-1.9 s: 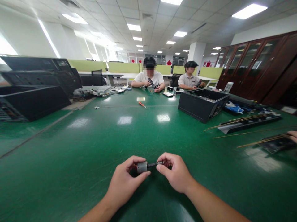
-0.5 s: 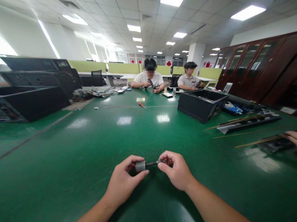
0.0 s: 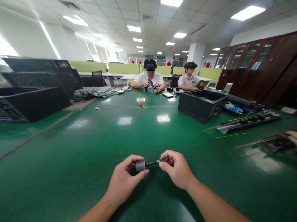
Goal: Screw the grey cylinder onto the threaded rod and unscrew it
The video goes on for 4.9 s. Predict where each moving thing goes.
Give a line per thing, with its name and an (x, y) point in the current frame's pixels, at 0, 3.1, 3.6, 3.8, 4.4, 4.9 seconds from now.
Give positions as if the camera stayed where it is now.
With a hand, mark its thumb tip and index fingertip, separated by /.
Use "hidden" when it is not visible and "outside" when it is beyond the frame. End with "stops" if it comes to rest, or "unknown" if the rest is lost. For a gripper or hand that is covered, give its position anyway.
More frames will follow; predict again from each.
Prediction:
right hand: (161, 164)/(160, 164) (148, 196)/(141, 187) (148, 201)/(141, 188) (147, 201)/(141, 188) (175, 138)/(169, 143) (159, 172)/(156, 159)

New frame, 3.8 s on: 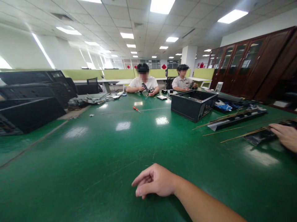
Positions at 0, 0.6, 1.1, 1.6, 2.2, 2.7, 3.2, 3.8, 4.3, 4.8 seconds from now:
right hand: (135, 200)/(131, 189) (164, 139)/(159, 144) (149, 173)/(147, 160) (147, 171)/(145, 169) (147, 171)/(145, 169) (147, 170)/(146, 169) (148, 170)/(147, 169) (148, 170)/(146, 168) stops

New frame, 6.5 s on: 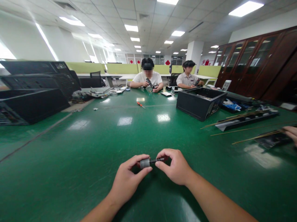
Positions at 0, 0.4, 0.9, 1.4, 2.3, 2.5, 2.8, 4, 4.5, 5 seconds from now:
small coil spring: (160, 160) (160, 159) (161, 159) (161, 158) (163, 157) (163, 157) (163, 156) (172, 147) (165, 155) (143, 185)
right hand: (157, 163)/(157, 163) (158, 163)/(158, 162) (158, 162)/(158, 162) (158, 161)/(159, 162) (160, 160)/(160, 160) (160, 160)/(160, 160) (160, 160)/(160, 160) (172, 138)/(174, 154) (164, 147)/(168, 161) (141, 186)/(144, 188)

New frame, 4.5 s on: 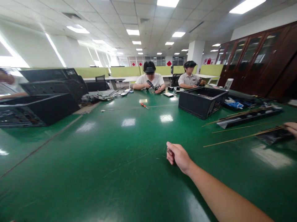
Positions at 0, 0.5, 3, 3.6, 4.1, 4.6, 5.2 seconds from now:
small coil spring: (168, 150) (150, 174) hidden hidden hidden hidden hidden
grey cylinder with dark rod: hidden hidden (121, 161) (153, 162) stops
right hand: (167, 142)/(171, 155) (149, 174)/(151, 178) (161, 161)/(161, 160) (164, 167)/(159, 154) (161, 164)/(157, 161) (159, 163)/(157, 161) (159, 162)/(158, 162)

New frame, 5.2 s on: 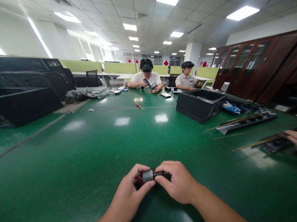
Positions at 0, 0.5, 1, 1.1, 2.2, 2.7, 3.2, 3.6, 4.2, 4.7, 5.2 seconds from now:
grey cylinder with dark rod: (149, 176) (149, 176) (149, 176) (149, 176) (148, 174) (147, 173) (147, 173) (146, 172) stops
small coil spring: (158, 174) (159, 174) (159, 174) (159, 174) (160, 172) (161, 171) (161, 170) (162, 168) (163, 168) (164, 167) (166, 166)
left hand: (153, 180)/(150, 173) (153, 180)/(151, 173) (153, 180)/(150, 173) (153, 180)/(150, 173) (152, 179)/(149, 171) (151, 179)/(151, 168) (150, 178)/(150, 167) (149, 177)/(149, 166) stops
right hand: (156, 179)/(154, 179) (157, 179)/(155, 179) (157, 179)/(155, 179) (157, 178)/(155, 179) (158, 177)/(156, 176) (159, 176)/(157, 175) (160, 174)/(157, 174) (161, 173)/(158, 173) (161, 172)/(159, 171) (162, 171)/(160, 171) (164, 170)/(161, 170)

